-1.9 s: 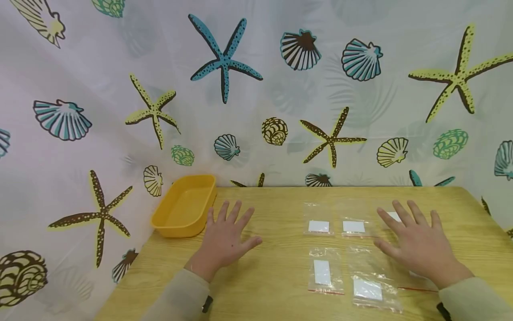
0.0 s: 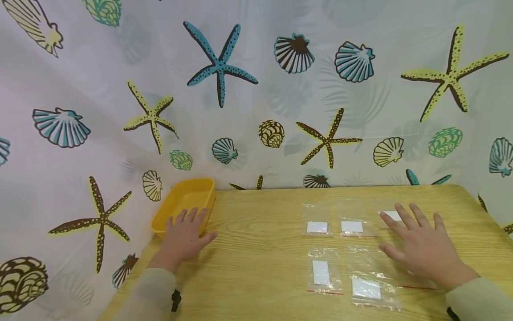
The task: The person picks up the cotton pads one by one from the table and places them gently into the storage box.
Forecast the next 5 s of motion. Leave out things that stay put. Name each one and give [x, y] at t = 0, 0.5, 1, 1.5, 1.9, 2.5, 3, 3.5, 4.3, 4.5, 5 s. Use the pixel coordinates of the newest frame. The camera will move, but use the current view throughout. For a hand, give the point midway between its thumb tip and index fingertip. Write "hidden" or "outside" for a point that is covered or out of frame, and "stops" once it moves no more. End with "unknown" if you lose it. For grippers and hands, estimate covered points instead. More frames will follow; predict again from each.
yellow plastic storage box: [185, 203] [185, 203] [184, 207] [183, 209] [193, 211] [208, 214] [220, 218] [237, 222] [267, 232] [270, 234] [273, 238]
left hand: [203, 214] [188, 223] [186, 225] [191, 227] [199, 230] [212, 235] [224, 239] [240, 245] [269, 265] [272, 269] [279, 268]

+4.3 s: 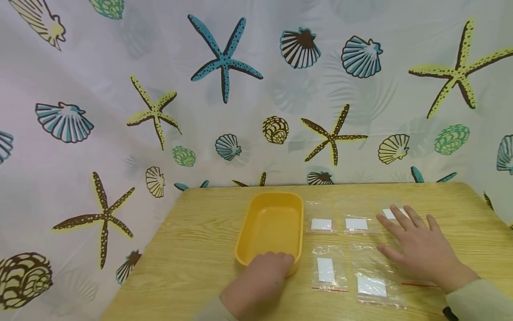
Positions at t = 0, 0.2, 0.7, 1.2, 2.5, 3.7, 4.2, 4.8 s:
yellow plastic storage box: [271, 229] [274, 231] [277, 235] [277, 239] stops
left hand: [273, 262] [276, 266] [284, 266] [243, 216] stops

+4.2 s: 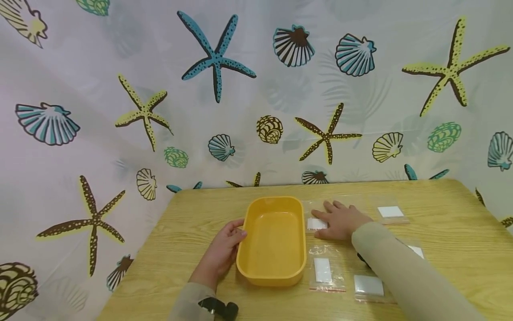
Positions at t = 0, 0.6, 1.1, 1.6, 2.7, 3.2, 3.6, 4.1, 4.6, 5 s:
cotton pad in clear zip bag: [317, 223] [317, 221] [316, 217] [314, 213] [298, 209] [278, 216] [275, 253] stops
right hand: [294, 215] [296, 215] [297, 211] [297, 209] [282, 205] [265, 213] [258, 221] [266, 217] [284, 208] [301, 202]

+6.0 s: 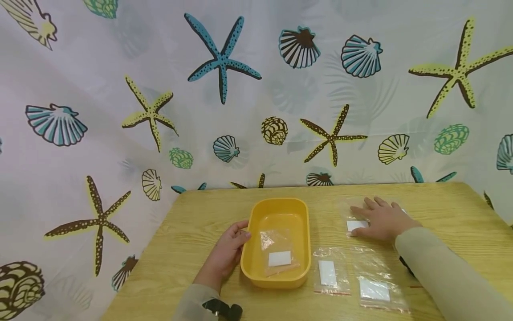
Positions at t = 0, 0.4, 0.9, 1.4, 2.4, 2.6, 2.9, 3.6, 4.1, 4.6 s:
cotton pad in clear zip bag: [356, 224] [356, 224] [357, 221] [360, 220] [359, 210] [354, 207] [344, 208] [324, 212] [307, 214] [290, 219]
right hand: [327, 214] [327, 215] [329, 214] [332, 214] [336, 207] [332, 206] [324, 206] [306, 210] [290, 213] [275, 218]

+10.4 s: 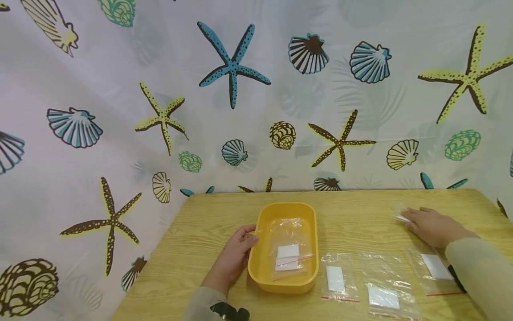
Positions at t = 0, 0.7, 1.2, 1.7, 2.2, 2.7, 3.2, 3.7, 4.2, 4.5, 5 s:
cotton pad in clear zip bag: [402, 215] [387, 211] [371, 212] [355, 216] [339, 220] [322, 225] [307, 228] [295, 229] [283, 247] stops
right hand: [375, 213] [362, 209] [347, 210] [333, 213] unknown

